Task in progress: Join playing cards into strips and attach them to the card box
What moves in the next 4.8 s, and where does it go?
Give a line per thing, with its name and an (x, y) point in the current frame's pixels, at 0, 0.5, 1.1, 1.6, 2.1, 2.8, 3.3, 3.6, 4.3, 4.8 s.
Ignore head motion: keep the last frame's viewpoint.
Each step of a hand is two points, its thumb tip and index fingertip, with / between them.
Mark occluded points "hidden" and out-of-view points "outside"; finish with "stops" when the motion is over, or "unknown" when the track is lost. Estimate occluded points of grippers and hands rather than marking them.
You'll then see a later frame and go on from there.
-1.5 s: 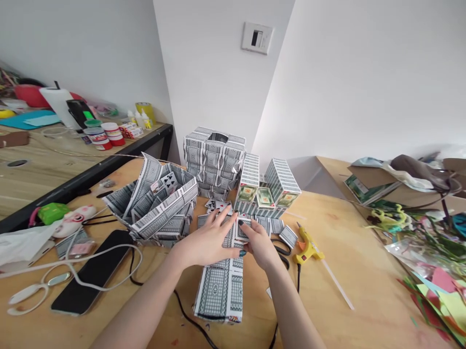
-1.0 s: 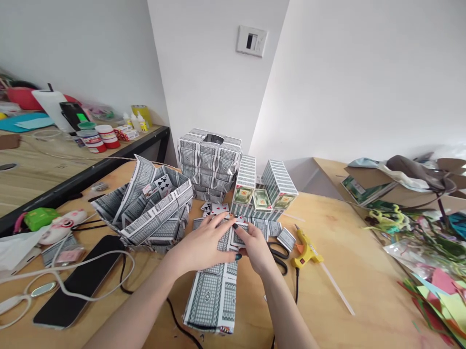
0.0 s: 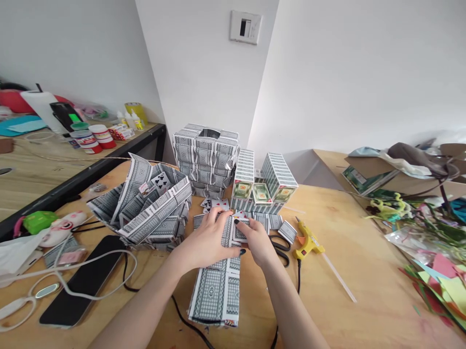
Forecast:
left hand: (237, 251)/(236, 215) (239, 249)/(237, 215) (239, 249)/(237, 215) (239, 249)/(237, 215) (241, 251)/(237, 213) (238, 247)/(234, 212) (238, 247)/(234, 212) (238, 247)/(234, 213) (237, 244)/(234, 217) (239, 241)/(233, 215)
right hand: (236, 221)/(233, 223) (236, 221)/(235, 220) (237, 220)/(235, 220) (236, 219)/(234, 221) (236, 222)/(235, 224) (237, 219)/(237, 223) (237, 219)/(236, 221) (237, 219)/(239, 225) stops

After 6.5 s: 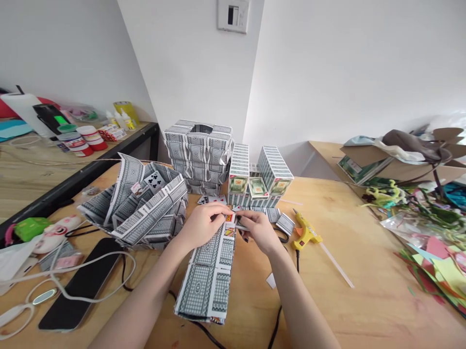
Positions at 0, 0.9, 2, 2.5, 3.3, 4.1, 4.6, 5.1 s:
left hand: (223, 215)/(235, 217) (221, 213)/(229, 212) (220, 211)/(228, 212) (227, 215)/(228, 213) (225, 214)/(227, 213) (223, 212)/(226, 211) stops
right hand: (237, 217)/(232, 220) (235, 212)/(234, 218) (233, 217)/(231, 211) (244, 211)/(244, 212) (231, 215)/(235, 219) (230, 221)/(231, 219) stops

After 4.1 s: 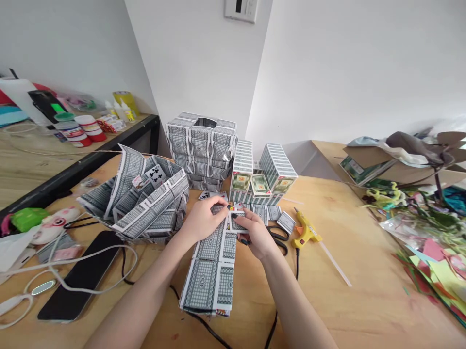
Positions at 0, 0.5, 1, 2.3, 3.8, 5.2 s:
long open playing-card box: (211, 260) (210, 261) (211, 260) (213, 261) (212, 269) (217, 271)
left hand: (226, 208)/(228, 207) (226, 207)/(229, 206) (227, 207)/(230, 205) (224, 205)/(230, 207) (225, 222)/(237, 205) (228, 225)/(242, 210)

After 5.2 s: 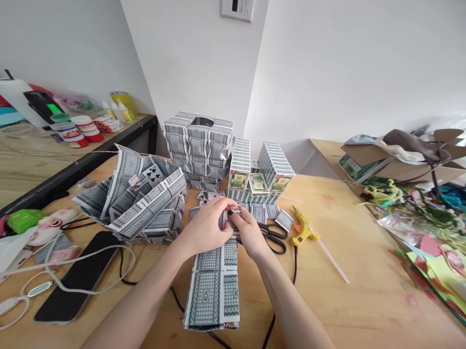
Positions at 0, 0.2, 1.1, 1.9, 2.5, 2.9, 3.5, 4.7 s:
long open playing-card box: (214, 269) (215, 269) (224, 266) (228, 267) (225, 266) (228, 267) (229, 270) (227, 271)
left hand: (225, 224)/(240, 208) (224, 224)/(240, 208) (219, 223)/(233, 207) (220, 224)/(232, 210) (222, 217)/(231, 225) (226, 224)/(233, 229) (228, 227)/(233, 229) (222, 215)/(227, 230)

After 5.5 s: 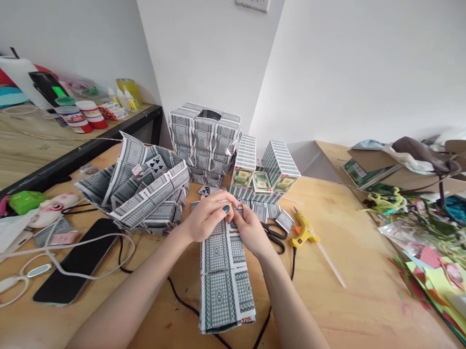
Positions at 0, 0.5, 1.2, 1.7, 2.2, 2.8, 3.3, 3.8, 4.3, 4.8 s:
long open playing-card box: (224, 268) (222, 270) (226, 271) (227, 270) (229, 271) (229, 271) (232, 274) (233, 273) (230, 274) (233, 269)
left hand: (226, 208)/(227, 224) (227, 209)/(229, 227) (225, 204)/(232, 220) (225, 203)/(238, 208) (225, 204)/(238, 210) (226, 203)/(240, 207) (227, 202)/(241, 209) (227, 203)/(242, 209) (228, 206)/(238, 208) (229, 203)/(236, 201)
right hand: (231, 210)/(233, 216) (234, 219)/(232, 219) (235, 223)/(234, 219) (236, 223)/(237, 222) (233, 223)/(234, 223) (232, 217)/(236, 225) (234, 220)/(235, 221) (232, 215)/(237, 224) (234, 220)/(237, 224) (239, 216)/(244, 227)

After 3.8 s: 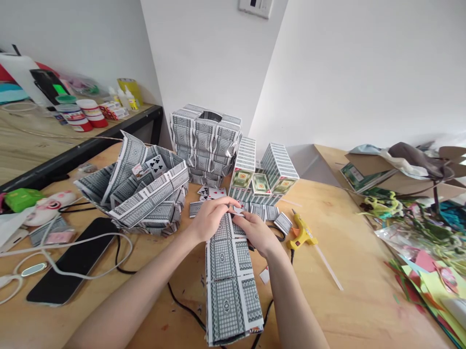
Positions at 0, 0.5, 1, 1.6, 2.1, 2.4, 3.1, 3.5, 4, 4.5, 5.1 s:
long open playing-card box: (231, 274) (228, 276) (231, 270) (227, 273) (233, 273) (228, 263) (226, 266) (217, 266) (210, 270) (210, 272) (209, 274)
small folded playing card: (237, 221) (238, 222) (237, 217) (236, 218) (233, 211) (239, 207) (238, 207) (239, 208) (234, 208) stops
left hand: (227, 204)/(241, 210) (227, 207)/(237, 209) (228, 204)/(235, 202) (227, 204)/(233, 202) (227, 201)/(230, 203) (223, 194)/(231, 203) (230, 205)/(236, 208) (222, 210)/(227, 204) (214, 220)/(221, 223) (218, 221)/(217, 231) (218, 219)/(218, 228)
right hand: (231, 216)/(235, 226) (233, 221)/(235, 225) (238, 217)/(243, 228) (232, 220)/(242, 232) (227, 216)/(232, 238) (250, 205)/(245, 208) (237, 212)/(238, 222) (239, 215)/(239, 227) (235, 219)/(226, 216) (233, 217)/(229, 220) (234, 218)/(228, 215)

